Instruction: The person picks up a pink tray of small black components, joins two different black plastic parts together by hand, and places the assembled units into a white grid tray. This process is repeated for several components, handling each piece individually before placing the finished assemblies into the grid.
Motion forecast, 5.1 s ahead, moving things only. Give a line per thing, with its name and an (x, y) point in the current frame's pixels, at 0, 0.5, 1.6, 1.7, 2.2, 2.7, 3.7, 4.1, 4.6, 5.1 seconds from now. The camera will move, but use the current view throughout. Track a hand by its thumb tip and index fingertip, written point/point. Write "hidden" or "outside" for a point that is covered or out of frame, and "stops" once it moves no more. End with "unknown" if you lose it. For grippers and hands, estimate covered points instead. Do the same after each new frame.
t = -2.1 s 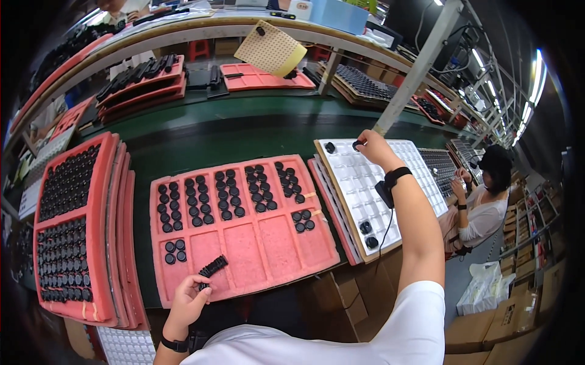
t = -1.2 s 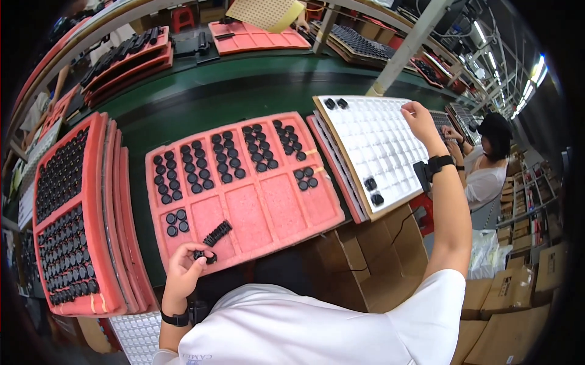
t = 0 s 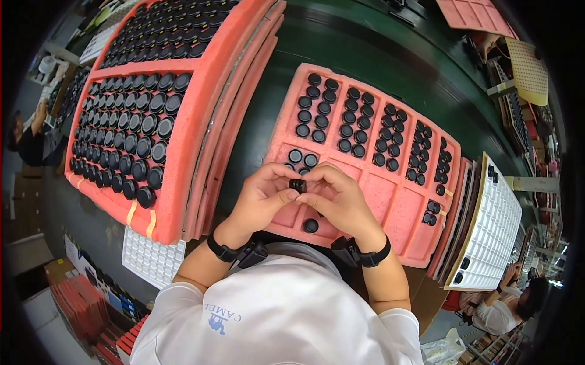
black round cap: (304, 172) (306, 175) (378, 236) (378, 239) (375, 248) (374, 250) (375, 244) (388, 235) (470, 270) (462, 277)
black oval plate with logo: (301, 186) hidden (402, 246) (401, 247) (389, 250) (389, 250) (378, 243) (388, 236) (470, 272) (461, 279)
black oval plate with logo: (293, 185) (251, 183) (361, 231) (363, 234) (358, 244) (356, 244) (355, 236) (347, 224) hidden hidden
left hand: (294, 190)/(294, 174) (264, 185)/(267, 177) (370, 238)/(377, 227) (373, 243)/(379, 228) (370, 258)/(376, 236) (369, 259)/(375, 237) (368, 254)/(368, 229) (360, 235)/(359, 218) (335, 217)/(329, 217) (334, 216)/(330, 217)
right hand: (306, 198)/(304, 180) (312, 183)/(313, 169) (418, 242)/(398, 229) (417, 243)/(399, 230) (389, 244)/(390, 235) (388, 243)/(386, 233) (375, 252)/(385, 235) (386, 243)/(397, 231) (464, 276)/(472, 273) (460, 282)/(467, 279)

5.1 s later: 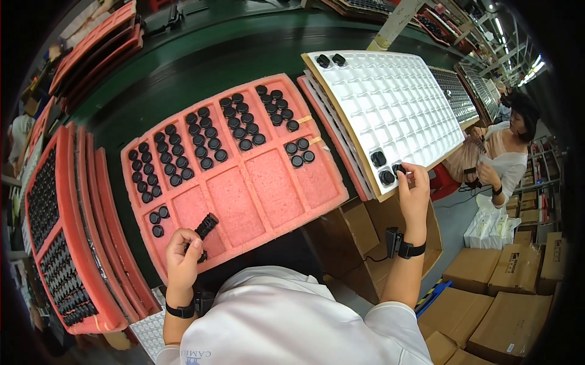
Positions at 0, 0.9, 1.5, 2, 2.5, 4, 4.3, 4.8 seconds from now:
black round cap: (202, 256) (199, 257) (197, 258) (194, 252) (183, 251) (196, 248) (198, 249) (192, 249)
black oval plate with logo: hidden (202, 257) (203, 251) (203, 247) (210, 243) (218, 238) (213, 244) (207, 244)
left hand: (197, 239)/(197, 242) (175, 249)/(201, 235) (167, 254)/(179, 249) (188, 260)/(181, 243) (188, 257)/(187, 233) (210, 257)/(200, 233) (210, 258)/(200, 234) (204, 259)/(195, 234)
right hand: (403, 174)/(408, 165) (210, 257)/(198, 247) (209, 257)/(202, 251) (209, 255)/(199, 245) (211, 248)/(201, 234) (215, 233)/(208, 224) (215, 236)/(206, 225) (215, 240)/(209, 223)

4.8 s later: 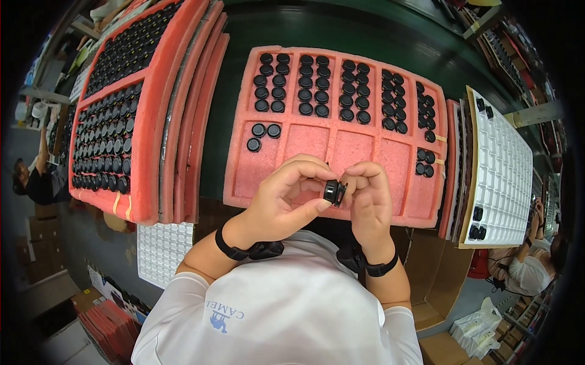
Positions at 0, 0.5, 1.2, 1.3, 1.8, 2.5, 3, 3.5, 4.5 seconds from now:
black round cap: (332, 191) (333, 190) (492, 241) (491, 239) (487, 231) stops
black oval plate with logo: (341, 193) (340, 191) (492, 243) (490, 240) hidden hidden hidden hidden hidden
left hand: (327, 206)/(332, 176) (327, 201)/(332, 172) (302, 182)/(307, 175) (301, 182)/(307, 175) (297, 174)/(299, 170) (290, 168)/(294, 164) (277, 168)/(280, 165) (266, 163)/(268, 162) (252, 162)/(254, 159)
right hand: (352, 195)/(350, 174) (338, 201)/(348, 181) (487, 245)/(492, 242) (488, 243)/(492, 241) (484, 238)/(488, 234) (481, 245)/(487, 233) (486, 246)/(493, 236) (438, 243)/(443, 239) (411, 177)/(409, 171)

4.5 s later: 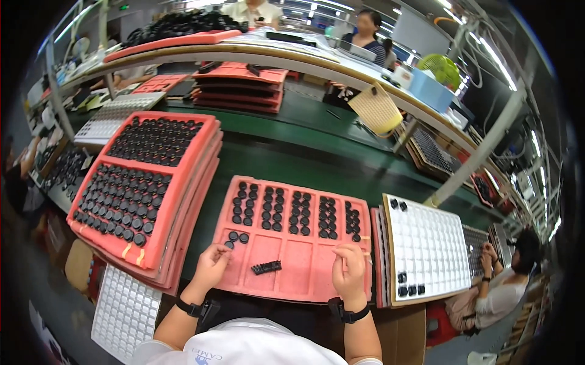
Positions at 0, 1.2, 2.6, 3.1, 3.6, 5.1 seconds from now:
stack of black oval plates: (267, 267) (276, 274) (261, 267) (275, 269) (269, 259) (278, 275)
black round cap: (351, 259) (351, 259) (318, 272) (293, 273) (289, 267) (296, 274)
black oval plate with logo: hidden hidden (321, 272) (298, 274) (308, 269) (300, 276)
left hand: (228, 254)/(229, 252) (279, 282)/(275, 268) (278, 275)/(277, 266) (291, 281)/(292, 266) (284, 267)/(292, 263) (293, 285)/(294, 266)
right hand: (337, 258)/(335, 252) (292, 280)/(293, 269) (324, 276)/(327, 266) (297, 279)/(301, 267) (319, 262)/(305, 260) (307, 271)/(303, 263)

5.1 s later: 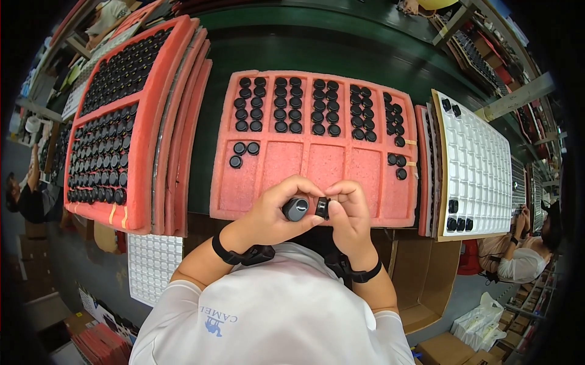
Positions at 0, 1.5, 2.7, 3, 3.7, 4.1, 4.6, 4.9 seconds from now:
stack of black oval plates: (295, 209) (264, 196) (274, 202) (247, 200) (204, 203) (233, 199) (249, 195) (272, 210)
black round cap: (321, 207) (470, 210) (462, 207) stops
black round cap: (236, 162) (236, 162) (236, 162) (236, 162) (232, 173) (251, 193) (277, 196) (295, 200)
black oval plate with logo: (326, 208) (472, 212) hidden hidden hidden hidden hidden hidden
black oval plate with logo: hidden hidden (288, 197) (257, 179) (261, 189) (263, 196) (311, 195) (305, 201)
left hand: (317, 220)/(318, 193) (283, 203)/(283, 192) (283, 206)/(288, 195) (248, 202)/(253, 192) (221, 203)/(223, 190) (258, 205)/(261, 180) (274, 204)/(285, 184) (298, 215)/(295, 189)
right hand: (336, 201)/(330, 189) (469, 216)/(475, 213) (298, 202)/(298, 190) (262, 188)/(262, 176) (244, 179)/(241, 165) (270, 204)/(261, 187) (323, 191)/(307, 179) (316, 199)/(309, 183)

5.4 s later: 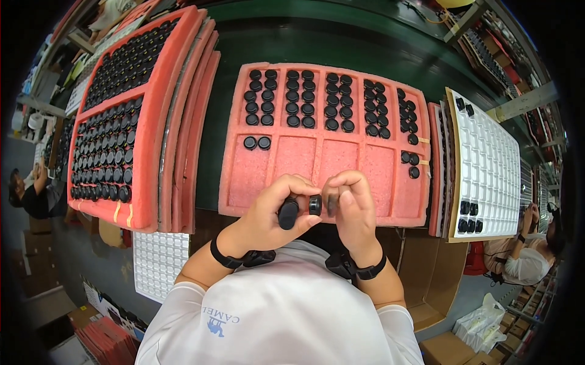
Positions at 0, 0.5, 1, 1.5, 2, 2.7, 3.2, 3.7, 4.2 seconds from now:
stack of black oval plates: (288, 214) (286, 213) (284, 211) (283, 204) (266, 200) (283, 196) (293, 199) (259, 213) (227, 205)
black round cap: (314, 205) (314, 205) (312, 202) (323, 197) (475, 207) (482, 209) stops
black oval plate with logo: (331, 205) (331, 205) (321, 202) (331, 198) (478, 209) hidden hidden hidden hidden
black oval plate with logo: hidden hidden hidden hidden hidden hidden (302, 196) (266, 189) hidden
left hand: (316, 222)/(315, 194) (315, 223)/(314, 195) (313, 222)/(309, 191) (313, 212)/(309, 184) (290, 205)/(289, 190) (293, 210)/(293, 189) (294, 206)/(302, 191) (255, 203)/(270, 206) (245, 205)/(246, 204)
right hand: (335, 198)/(330, 185) (336, 197)/(331, 184) (320, 210)/(325, 188) (335, 207)/(341, 189) (474, 216)/(480, 210) (484, 213)/(489, 206) (329, 204)/(324, 188) (272, 198)/(264, 184) (265, 149)/(269, 137)

